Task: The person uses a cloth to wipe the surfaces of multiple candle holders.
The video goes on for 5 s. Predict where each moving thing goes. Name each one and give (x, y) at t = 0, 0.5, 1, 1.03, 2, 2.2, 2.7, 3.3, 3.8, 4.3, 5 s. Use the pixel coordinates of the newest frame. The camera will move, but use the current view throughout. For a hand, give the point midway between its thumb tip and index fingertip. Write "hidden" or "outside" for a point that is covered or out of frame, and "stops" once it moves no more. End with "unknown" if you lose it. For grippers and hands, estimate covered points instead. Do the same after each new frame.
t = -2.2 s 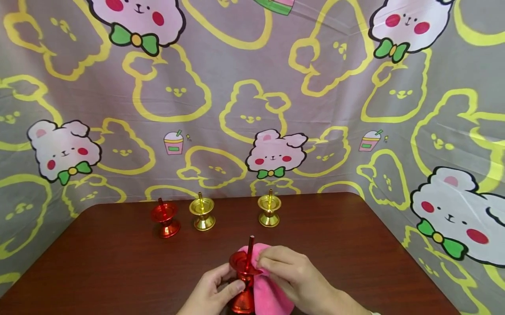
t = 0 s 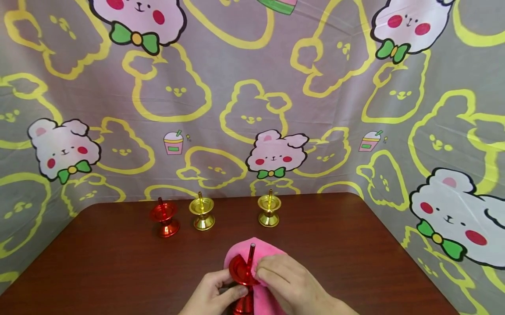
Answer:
right hand: (256, 282) (253, 276) (248, 272) (248, 272) (255, 275) (252, 277) (252, 275) (250, 273) (253, 273) (255, 273) (254, 278)

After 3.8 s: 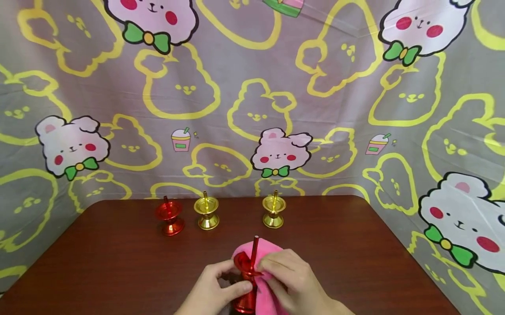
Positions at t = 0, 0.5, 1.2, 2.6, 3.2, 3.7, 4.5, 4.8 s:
right hand: (258, 274) (260, 274) (259, 279) (268, 273) (264, 277) (259, 278) (252, 274) (258, 268)

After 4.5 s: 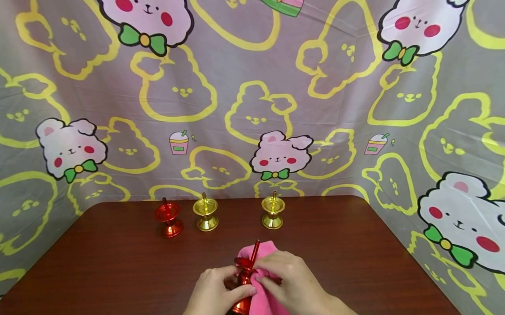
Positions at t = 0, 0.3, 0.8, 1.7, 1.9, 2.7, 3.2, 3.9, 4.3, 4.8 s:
red metallic candle holder: (247, 279) (251, 277) (252, 268) (248, 264) (247, 263) (248, 266) (246, 264) (249, 263) (249, 270) (248, 272)
pink cloth: (264, 281) (269, 280) (270, 277) (261, 270) (259, 268) (259, 269) (258, 271) (261, 266) (260, 273) (260, 276)
left hand: (253, 285) (248, 278) (250, 269) (248, 263) (246, 262) (246, 268) (247, 270) (242, 262) (247, 271) (246, 272)
right hand: (251, 276) (257, 271) (264, 253) (259, 258) (255, 261) (257, 264) (252, 266) (260, 260) (260, 266) (258, 270)

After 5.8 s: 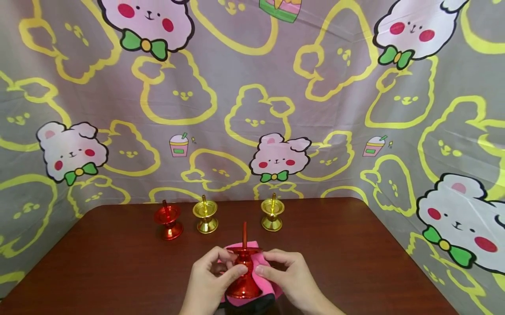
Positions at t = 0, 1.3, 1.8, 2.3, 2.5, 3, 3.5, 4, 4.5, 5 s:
red metallic candle holder: (245, 264) (244, 273) (244, 270) (244, 273) (244, 278) (243, 279) (243, 277) (243, 271) (248, 261) (250, 271)
left hand: (241, 264) (244, 272) (244, 270) (238, 272) (242, 274) (243, 275) (242, 275) (242, 273) (242, 264) (248, 268)
right hand: (255, 264) (253, 277) (250, 277) (253, 273) (253, 278) (253, 282) (252, 283) (248, 278) (256, 264) (259, 271)

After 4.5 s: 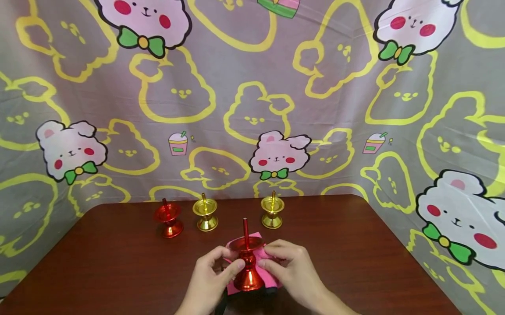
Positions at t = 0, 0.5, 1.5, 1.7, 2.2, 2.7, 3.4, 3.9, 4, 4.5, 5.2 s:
red metallic candle holder: (248, 259) (249, 269) (246, 265) (245, 266) (247, 259) (247, 267) (245, 270) (245, 271) (245, 269) (249, 259) (248, 265)
pink cloth: (257, 266) (259, 274) (258, 278) (256, 278) (258, 268) (259, 276) (258, 279) (258, 281) (258, 280) (261, 274) (260, 280)
left hand: (242, 263) (248, 267) (246, 268) (246, 267) (241, 259) (243, 265) (246, 268) (249, 270) (249, 269) (243, 258) (246, 263)
right hand: (255, 263) (259, 269) (251, 270) (249, 270) (256, 258) (257, 265) (251, 271) (248, 278) (248, 276) (260, 262) (259, 267)

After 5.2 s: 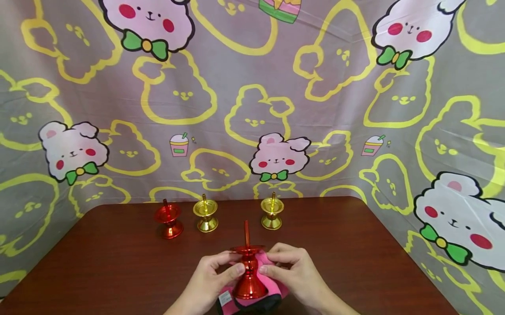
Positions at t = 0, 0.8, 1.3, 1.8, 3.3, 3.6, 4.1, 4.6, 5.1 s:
red metallic candle holder: (249, 264) (249, 267) (246, 268) (246, 265) (245, 268) (246, 267) (247, 254) (241, 229) (242, 215)
left hand: (246, 263) (251, 267) (249, 270) (242, 260) (250, 268) (251, 267) (249, 254) (242, 228) (241, 214)
right hand: (260, 266) (257, 271) (251, 273) (258, 267) (251, 274) (251, 273) (262, 263) (271, 277) (269, 286)

